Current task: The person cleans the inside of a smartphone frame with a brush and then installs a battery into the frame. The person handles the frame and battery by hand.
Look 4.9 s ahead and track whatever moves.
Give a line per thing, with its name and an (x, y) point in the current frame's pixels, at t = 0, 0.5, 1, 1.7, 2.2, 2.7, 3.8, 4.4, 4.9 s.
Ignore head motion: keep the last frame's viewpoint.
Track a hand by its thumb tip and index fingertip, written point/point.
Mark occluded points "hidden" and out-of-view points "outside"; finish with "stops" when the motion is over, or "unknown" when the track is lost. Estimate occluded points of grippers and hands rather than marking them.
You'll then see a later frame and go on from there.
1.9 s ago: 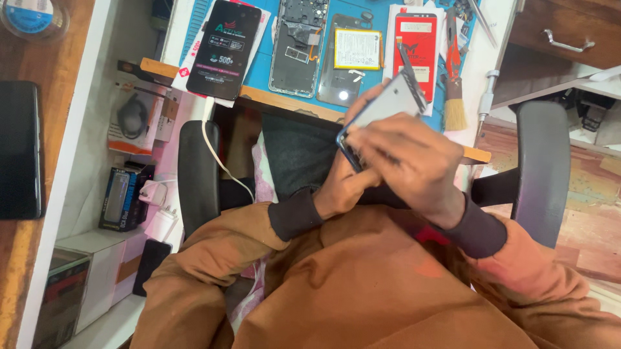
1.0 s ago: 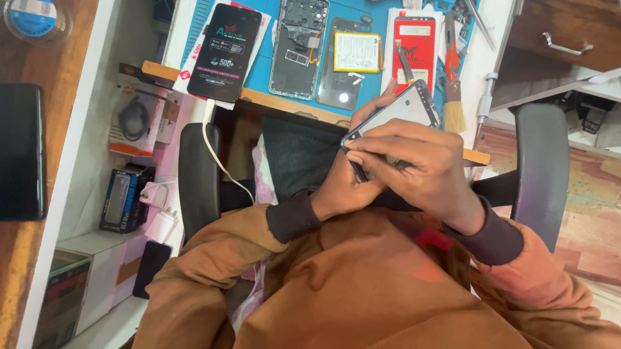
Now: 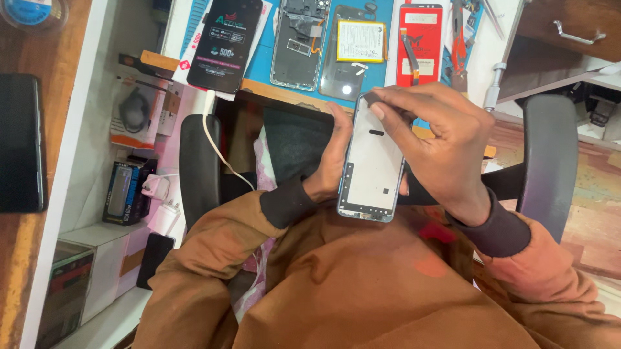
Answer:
blue smartphone frame: (374, 160) (373, 159) (372, 159) (357, 139) (360, 146) (356, 136) (358, 145) (352, 142) (351, 138)
left hand: (328, 104)/(410, 140) (342, 101)/(408, 136) (346, 99)/(412, 130) (338, 82)/(378, 92) (334, 89)/(375, 96) (329, 81)/(367, 84) (331, 84)/(393, 119) (320, 81)/(360, 79) (321, 81)/(358, 81)
right hand: (378, 108)/(384, 92) (380, 110)/(384, 99) (381, 110)/(385, 94) (340, 183)/(336, 172) (355, 137)/(355, 124) (345, 185)/(338, 174) (354, 111)/(352, 97) (341, 126)/(340, 114) (339, 128)/(340, 115)

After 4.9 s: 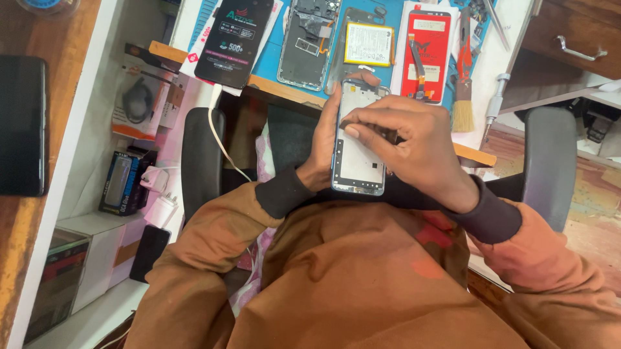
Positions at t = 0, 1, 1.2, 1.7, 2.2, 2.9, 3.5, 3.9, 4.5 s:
blue smartphone frame: (361, 141) (360, 131) (360, 131) (347, 115) (347, 108) (368, 112) (552, 158) (544, 147) (535, 126)
red-handled brush: (464, 74) (464, 74) (464, 74) (464, 74) (464, 74) (501, 87) outside outside outside
left hand: (335, 83)/(371, 85) (345, 85)/(375, 91) (343, 83)/(376, 87) (315, 63)/(360, 59) (309, 60)/(351, 42) (344, 70)/(387, 50) (568, 99)/outside (556, 81)/(604, 81) (554, 120)/(571, 53)
right hand: (352, 130)/(353, 117) (362, 166)/(341, 168) (362, 160)/(346, 164) outside/(552, 21) (495, 29)/(492, 18) (498, 94)/(486, 92) outside outside outside

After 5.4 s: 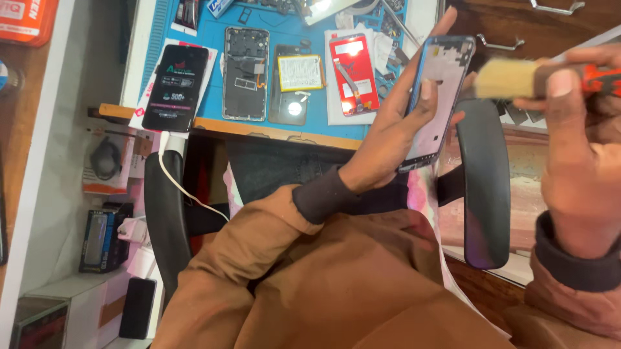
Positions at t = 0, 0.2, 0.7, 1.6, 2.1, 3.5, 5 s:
blue smartphone frame: (437, 103) (440, 107) (375, 73) (332, 71) (288, 57) (242, 101) (238, 105)
red-handled brush: (572, 80) (539, 97) (431, 178) (453, 151) (473, 49) (410, 9) (375, 4)
left hand: (431, 92)/(440, 35) (438, 101)/(443, 43) (364, 67)/(362, 16) (303, 57)/(302, 13) (260, 45)/outside (225, 76)/(233, 49) (254, 89)/(198, 55)
right hand: (548, 82)/(541, 70) (490, 78)/(513, 71) (394, 139)/(398, 124) (417, 111)/(428, 108) (421, 73)/(439, 54) (414, 29)/(438, 27) (357, 76)/(382, 53)

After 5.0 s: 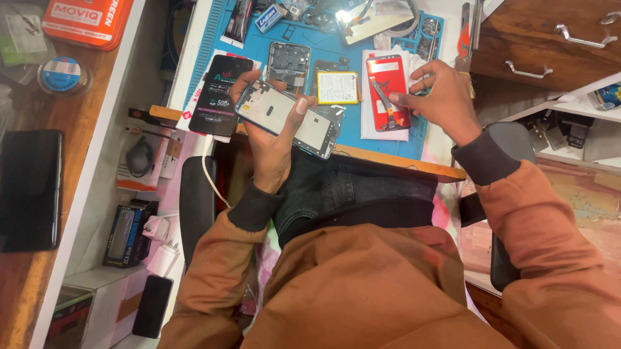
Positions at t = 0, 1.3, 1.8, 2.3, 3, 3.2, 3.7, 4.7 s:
blue smartphone frame: (288, 119) (282, 121) (279, 105) (315, 109) (342, 137) (322, 113) (297, 101) (296, 105)
red-backed replacement screen: (388, 93) (408, 81) (376, 163) (414, 102) (420, 96) (427, 93) (395, 84) (360, 103)
left hand: (305, 106)/(257, 73) (296, 105)/(257, 81) (261, 103)/(238, 94) (336, 136)/(296, 133) (305, 103)/(350, 97) (290, 101)/(314, 75) (277, 98)/(260, 57) (297, 117)/(273, 62)
right hand: (392, 99)/(417, 79) (430, 63)/(416, 64) (410, 121)/(355, 138) (396, 100)/(388, 77) (386, 107)/(402, 67) (452, 61)/(401, 63) (430, 76)/(382, 69) (371, 143)/(387, 75)

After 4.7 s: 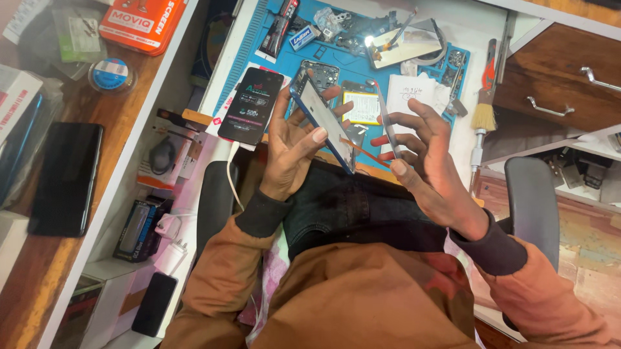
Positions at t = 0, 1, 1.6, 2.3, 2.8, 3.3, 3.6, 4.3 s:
blue smartphone frame: (323, 121) (346, 137) (355, 145) (350, 145) (347, 143) (371, 122) (362, 123) (348, 141)
red-backed replacement screen: (387, 126) (361, 139) (363, 145) (355, 142) (352, 140) hidden hidden hidden
left hand: (324, 133)/(306, 78) (357, 168)/(342, 107) (361, 168)/(345, 107) (354, 161)/(338, 105) (351, 154)/(327, 89) (330, 120)/(323, 84) (337, 124)/(333, 96) (312, 118)/(362, 103)
right hand: (393, 165)/(415, 102) (365, 179)/(381, 120) (367, 179)/(368, 131) (369, 181)/(359, 140) (361, 187)/(356, 140) (402, 135)/(377, 123) (390, 141)/(370, 126) (364, 166)/(349, 152)

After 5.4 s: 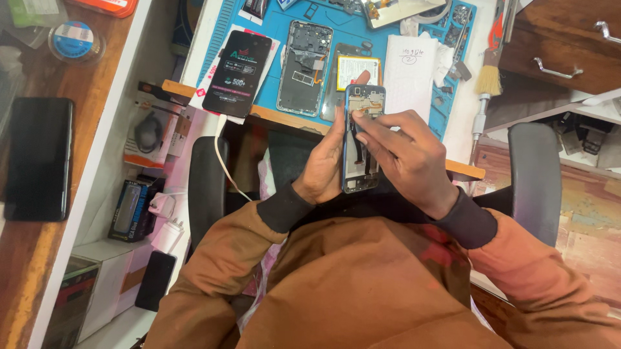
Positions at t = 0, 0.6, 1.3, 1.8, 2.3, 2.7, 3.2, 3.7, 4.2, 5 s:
blue smartphone frame: (361, 139) (360, 139) (360, 139) (361, 142) (360, 141) (359, 139) (320, 113) (316, 113) (318, 113) (332, 123)
yellow-edged phone battery: (357, 72) (357, 72) (357, 72) (357, 72) (357, 72) (357, 72) (357, 72) (357, 72) (366, 84) (382, 100)
left hand: (336, 106)/(365, 78) (338, 107)/(367, 77) (337, 110)/(364, 80) (340, 115)/(364, 78) (345, 116)/(364, 78) (345, 113)/(363, 81) (275, 85)/(336, 69) (272, 80)/(330, 67) (280, 84)/(329, 68) (321, 103)/(329, 70)
right hand: (361, 137)/(359, 114) (376, 145)/(356, 122) (360, 141)/(369, 114) (359, 143)/(366, 121) (370, 142)/(362, 125) (373, 145)/(360, 125) (392, 84)/(398, 61) (375, 100)/(377, 54) (376, 86)/(388, 65) (408, 71)/(405, 43)

